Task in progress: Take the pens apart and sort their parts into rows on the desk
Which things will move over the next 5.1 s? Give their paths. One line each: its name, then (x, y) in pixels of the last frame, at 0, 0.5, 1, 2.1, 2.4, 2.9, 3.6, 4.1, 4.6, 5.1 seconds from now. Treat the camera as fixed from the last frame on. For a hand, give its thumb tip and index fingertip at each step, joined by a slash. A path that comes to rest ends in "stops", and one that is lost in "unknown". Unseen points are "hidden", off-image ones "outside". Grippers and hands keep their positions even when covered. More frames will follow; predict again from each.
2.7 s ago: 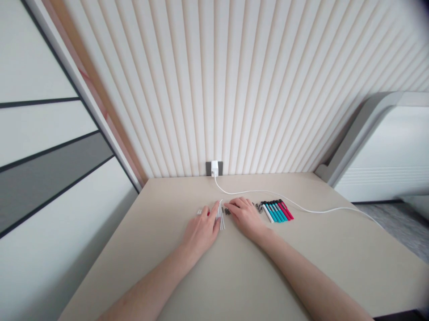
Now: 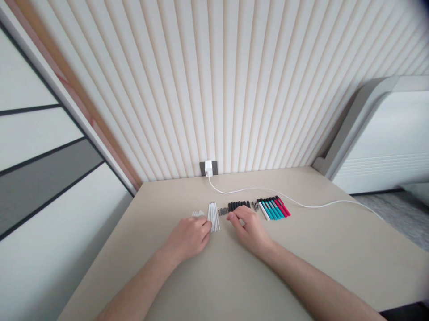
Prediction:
red pen barrel: hidden hidden hidden hidden (221, 222) (226, 218) (229, 213) stops
left hand: (206, 229)/(206, 234) (212, 234)/(212, 230) (214, 233)/(220, 221) (224, 250)/(236, 247) (214, 228)/(221, 213) (222, 229)/(227, 221) (211, 218)/(214, 214) (190, 213)/(191, 215) (191, 217)/(192, 218) (193, 215)/(195, 216)
right hand: (231, 214)/(228, 223) (231, 216)/(228, 224) (230, 217)/(229, 227) (222, 243)/(213, 230) (224, 227)/(221, 228) (230, 211)/(232, 221) (235, 207)/(232, 213) (234, 209)/(233, 217) stops

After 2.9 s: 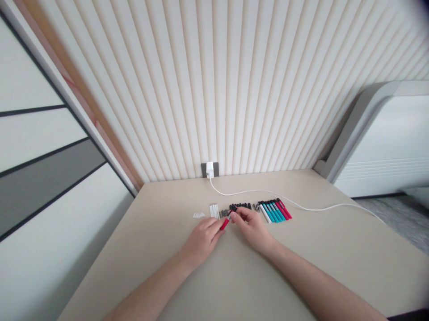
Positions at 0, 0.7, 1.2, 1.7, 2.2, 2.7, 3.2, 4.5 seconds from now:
red pen barrel: (227, 220) (231, 216) (231, 216) (231, 217) (230, 218) (239, 207) (259, 203) (289, 208)
left hand: (224, 231)/(228, 223) (213, 220)/(215, 216) (191, 214)/(192, 217) (192, 218)/(193, 219) (194, 217)/(196, 217) (193, 217)/(195, 214) (200, 215)/(203, 209) (206, 215)/(209, 213)
right hand: (232, 214)/(234, 224) (237, 209)/(234, 215) (236, 211)/(235, 219) (236, 212)/(234, 219) (235, 214)/(234, 221) (238, 211)/(235, 211) (258, 203)/(254, 198) (296, 215)/(291, 211)

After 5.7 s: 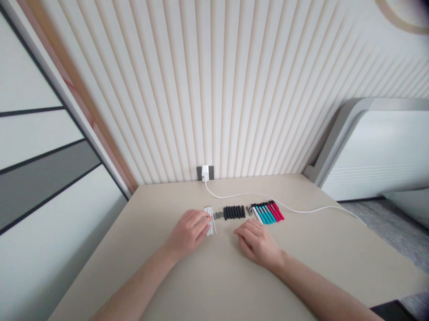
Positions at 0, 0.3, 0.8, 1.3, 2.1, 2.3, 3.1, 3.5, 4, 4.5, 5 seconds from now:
black pen grip section: (225, 213) (225, 213) (225, 213) (225, 213) (225, 213) (225, 213) (225, 213) (225, 213) (225, 213) (228, 209) (216, 223)
left hand: (208, 226)/(214, 221) (216, 239)/(211, 244) (220, 255)/(213, 258) (222, 259)/(216, 261) (220, 255)/(219, 257) (220, 255)/(225, 255) (219, 257)/(228, 254) (219, 257)/(228, 253) (219, 258)/(228, 254) (220, 249)/(228, 247) (213, 227)/(217, 219)
right hand: (241, 237)/(235, 237) (221, 230)/(214, 229) (219, 239)/(213, 238) (221, 239)/(214, 239) (226, 241)/(219, 243) (230, 231)/(222, 229) (230, 225)/(224, 219) (225, 220)/(223, 220) (225, 218)/(224, 219) (232, 213)/(229, 213) (222, 224)/(218, 223)

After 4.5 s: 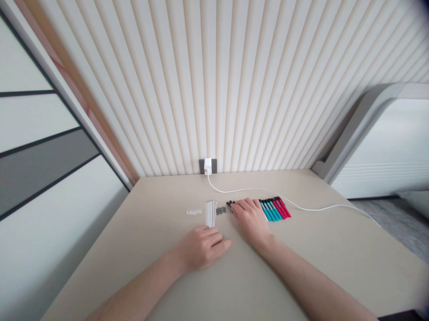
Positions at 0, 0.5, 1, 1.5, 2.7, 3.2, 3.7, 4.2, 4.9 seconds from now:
black pen grip section: (231, 204) (218, 219) (218, 219) (218, 220) (220, 227) (220, 224) (219, 224) (220, 225) (209, 214)
small metal spring: hidden hidden hidden (225, 212) (229, 221) (226, 220) (225, 221) hidden hidden
left hand: (222, 246)/(230, 243) (215, 223)/(219, 215) (214, 224)/(219, 216) (214, 224)/(217, 221) (218, 230)/(220, 228) (216, 228)/(220, 224) (216, 228)/(220, 223) (217, 229)/(221, 224) (210, 218)/(212, 214)
right hand: (234, 209)/(231, 209) (225, 220)/(220, 218) (229, 215)/(225, 213) (229, 218)/(226, 217) (232, 221)/(230, 224) (230, 222)/(225, 221) (231, 223)/(223, 213) (230, 222)/(222, 212) (222, 235)/(212, 228)

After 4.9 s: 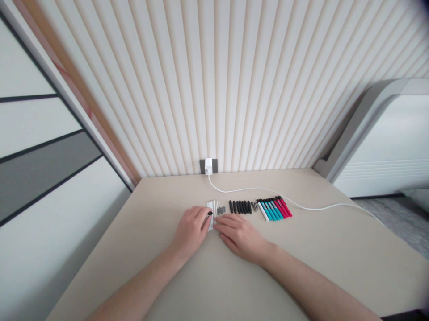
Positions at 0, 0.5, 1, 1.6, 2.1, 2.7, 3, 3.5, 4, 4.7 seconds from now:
black pen grip section: (210, 214) (210, 215) (211, 215) (211, 213) (211, 212) (217, 219) (217, 218) (219, 220) (221, 224) (223, 227)
white ink refill: (217, 212) (221, 216) (226, 217) (227, 207) (230, 210) (227, 217) (227, 215) (228, 216) (228, 224) (229, 227)
left hand: (211, 217)/(213, 214) (211, 218)/(214, 215) (212, 219)/(215, 215) (211, 218)/(213, 215) (209, 216)/(213, 213) (212, 222)/(217, 219) (212, 222)/(218, 217) (217, 223)/(220, 219) (218, 226)/(222, 223) (220, 230)/(224, 227)
right hand: (223, 234)/(213, 228) (226, 230)/(222, 226) (236, 221)/(236, 226) (241, 210)/(239, 214) (242, 208)/(240, 212) (237, 217)/(232, 217) (238, 215)/(232, 215) (238, 215)/(231, 216) (233, 223)/(227, 219) (232, 226)/(226, 220)

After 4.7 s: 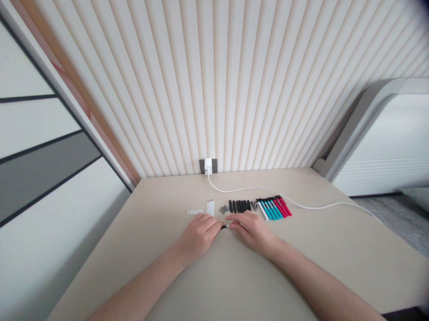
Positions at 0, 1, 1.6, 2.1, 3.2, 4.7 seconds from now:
white ink refill: (229, 226) (223, 216) (221, 218) (227, 223) (235, 237) (234, 238)
white pen barrel: (262, 210) (261, 205) (249, 198) (239, 211) (249, 206) (242, 214)
left hand: (220, 229)/(224, 227) (214, 225)/(218, 223) (211, 226)/(216, 226) (216, 231)/(219, 231) (221, 236)/(225, 235) (202, 214)/(203, 215)
right hand: (232, 225)/(226, 220) (262, 206)/(262, 208) (253, 202)/(247, 197) (242, 213)/(234, 205) (249, 209)/(247, 192) (244, 209)/(239, 202)

